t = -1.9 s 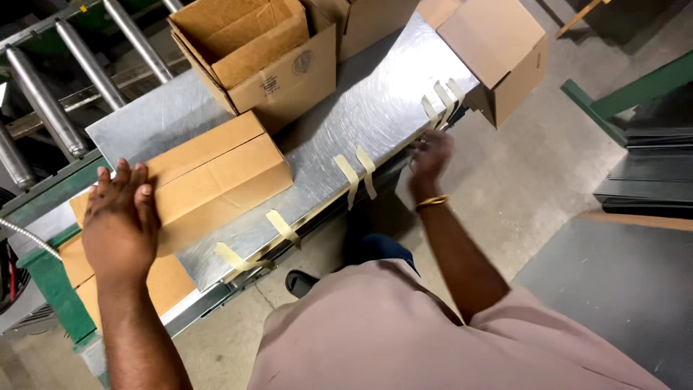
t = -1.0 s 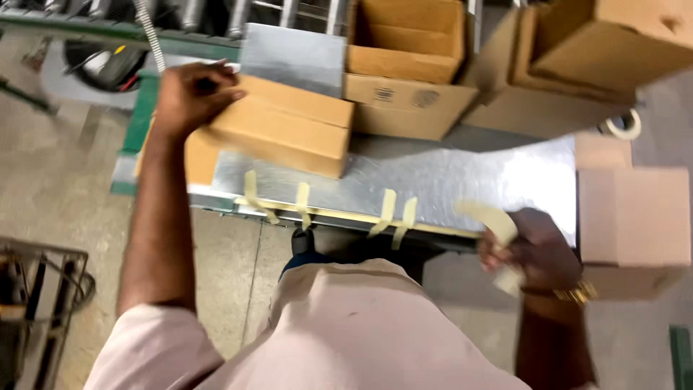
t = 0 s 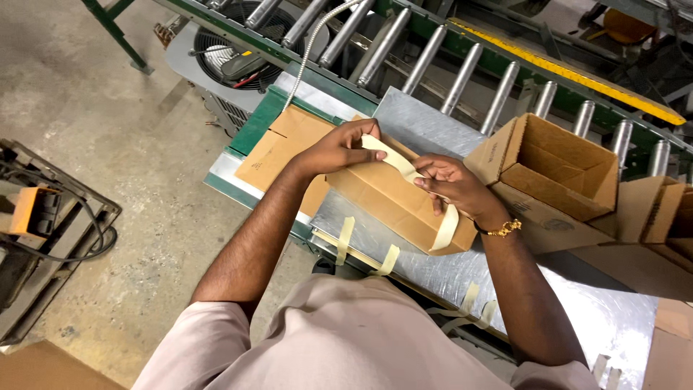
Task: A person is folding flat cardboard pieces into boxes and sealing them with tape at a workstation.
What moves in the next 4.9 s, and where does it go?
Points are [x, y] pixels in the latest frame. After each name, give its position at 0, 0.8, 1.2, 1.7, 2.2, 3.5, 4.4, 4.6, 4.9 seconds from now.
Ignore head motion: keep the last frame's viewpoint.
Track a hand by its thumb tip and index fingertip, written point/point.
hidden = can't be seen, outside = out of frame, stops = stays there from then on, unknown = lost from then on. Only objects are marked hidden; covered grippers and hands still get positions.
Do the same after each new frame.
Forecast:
long narrow cardboard box: [398, 197] [397, 189] [396, 186] [407, 193] [401, 188] [396, 179] [403, 186] stops
strip of masking tape: [414, 175] [408, 177] [413, 176] [427, 185] [411, 185] [400, 174] [420, 181] [421, 181] [419, 190]
left hand: [386, 155]/[381, 153] [338, 120]/[335, 125] [349, 120]/[322, 119] [371, 134]/[359, 128] stops
right hand: [414, 183]/[406, 167] [418, 179]/[415, 158] [420, 173]/[426, 159] [418, 171]/[422, 157] [459, 218]/[458, 189] [415, 211]/[408, 203] [478, 222]/[498, 205] [480, 220]/[498, 209] [480, 236]/[498, 219]

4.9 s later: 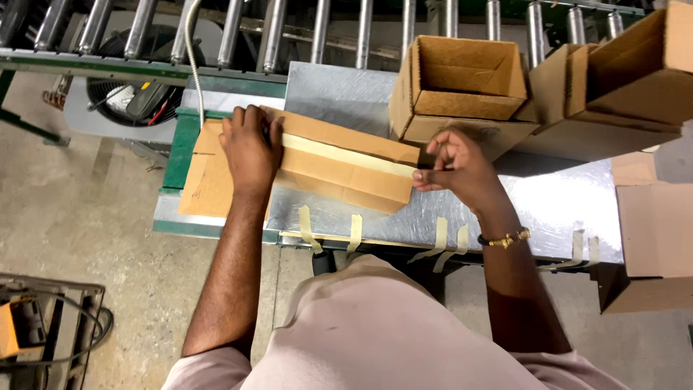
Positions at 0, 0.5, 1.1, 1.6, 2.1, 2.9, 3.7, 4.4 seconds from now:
long narrow cardboard box: [338, 160] [343, 168] [318, 161] [343, 179] [376, 187] [369, 196] [353, 186] [353, 180]
strip of masking tape: [346, 156] [349, 164] [321, 157] [388, 115] [382, 169] [339, 165] [290, 82] [174, 181]
left hand: [280, 121]/[264, 124] [280, 126]/[266, 128] [259, 138]/[268, 130] [243, 187]/[258, 166] [280, 215]/[266, 165] [333, 163]/[344, 144] [259, 93]/[254, 74] [155, 168]/[151, 143]
right hand: [418, 176]/[428, 152] [418, 189]/[433, 165] [402, 193]/[413, 181] [445, 223]/[488, 170] [428, 248]/[513, 179] [403, 240]/[424, 188] [394, 234]/[428, 185] [412, 196]/[427, 175]

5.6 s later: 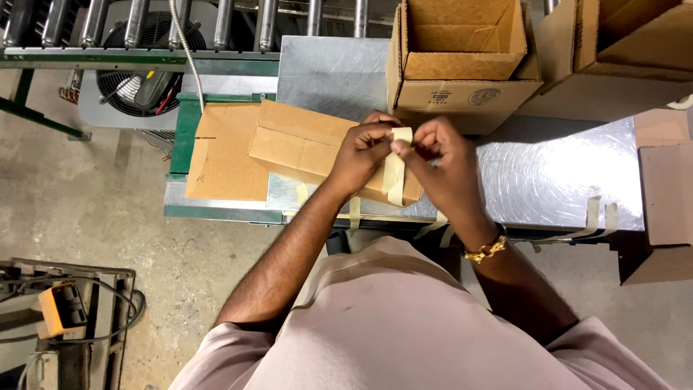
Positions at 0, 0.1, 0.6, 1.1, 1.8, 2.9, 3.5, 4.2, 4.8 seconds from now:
strip of masking tape: [396, 163] [397, 163] [421, 178] [411, 137] [394, 147] [376, 159] [371, 164] [338, 157] [335, 142]
left hand: [402, 142]/[405, 141] [402, 139]/[406, 142] [408, 142]/[412, 145] [401, 133]/[411, 131] [394, 137]/[392, 131] [386, 142]/[384, 133] [347, 155]/[337, 162] [276, 140]/[270, 144] [262, 116]/[271, 106]
right hand: [395, 147]/[414, 140] [399, 143]/[410, 148] [424, 162]/[422, 157] [458, 165]/[449, 131] [427, 170]/[435, 164] [402, 171]/[419, 125] [403, 173]/[401, 141] [402, 171]/[398, 139] [414, 166]/[401, 137]

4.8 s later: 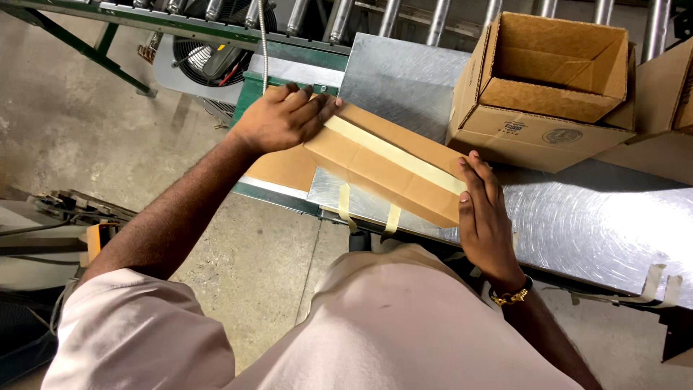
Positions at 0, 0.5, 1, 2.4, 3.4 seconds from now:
long narrow cardboard box: [384, 163] [386, 159] [382, 162] [397, 164] [492, 233]
strip of masking tape: [390, 154] [392, 154] [386, 156] [400, 156] [517, 224]
left hand: [325, 115]/[335, 107] [323, 117]/[340, 102] [307, 125]/[333, 109] [326, 113]/[321, 114] [375, 207]/[362, 142]
right hand: [467, 194]/[459, 161] [464, 190]/[459, 158] [455, 194]/[448, 169] [490, 173]/[464, 172] [556, 319]/[603, 253]

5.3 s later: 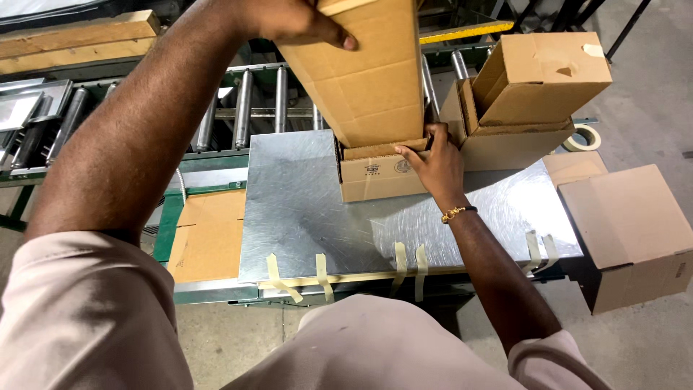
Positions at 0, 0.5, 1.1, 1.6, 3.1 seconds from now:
long narrow cardboard box: [363, 70] [377, 110] [385, 99] stops
strip of masking tape: [344, 5] [384, 39] [422, 72] [422, 72] hidden
foldable cardboard box blank: [208, 235] [208, 235] [208, 235] [208, 235] [258, 237]
left hand: [348, 48]/[345, 7] [379, 127]/[416, 69] [376, 156]/[365, 97] [203, 261]/[195, 282] [222, 302]/[167, 238]
right hand: [396, 150]/[429, 133] [392, 158]/[427, 138] [394, 174]/[422, 147] [361, 257]/[371, 235] [334, 268]/[317, 192]

